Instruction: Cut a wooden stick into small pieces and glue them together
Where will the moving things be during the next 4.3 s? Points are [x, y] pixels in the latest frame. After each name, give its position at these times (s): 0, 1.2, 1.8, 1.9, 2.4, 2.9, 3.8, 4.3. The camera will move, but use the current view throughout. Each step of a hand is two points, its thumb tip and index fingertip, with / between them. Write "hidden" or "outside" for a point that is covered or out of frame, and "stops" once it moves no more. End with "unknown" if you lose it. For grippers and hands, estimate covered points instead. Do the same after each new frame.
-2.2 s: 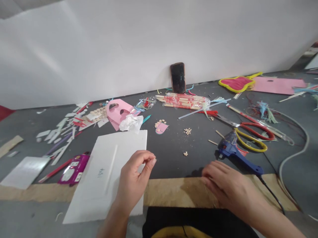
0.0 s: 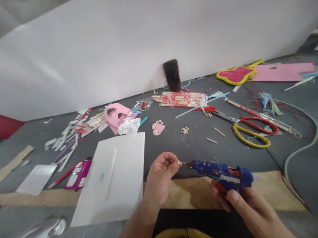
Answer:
blue hot glue gun: [225, 176] [221, 175] [226, 175] [231, 171] [230, 147] [229, 150] stops
tiny cut wooden piece: [180, 163] [180, 164] [180, 163] [179, 163] [175, 163] [175, 165] [186, 168] [188, 169]
left hand: [180, 161]/[176, 161] [180, 162]/[175, 161] [178, 160]/[174, 159] [177, 159]/[173, 158] [174, 160]/[170, 160] [173, 163]/[170, 163] [184, 165]/[180, 165] [186, 167]/[182, 166]
right hand: [227, 189]/[217, 191] [224, 190]/[215, 193] [227, 188]/[216, 190] [231, 181]/[219, 184] [230, 151]/[234, 136] [193, 169]/[194, 170] [193, 163]/[195, 174] [194, 165]/[195, 176]

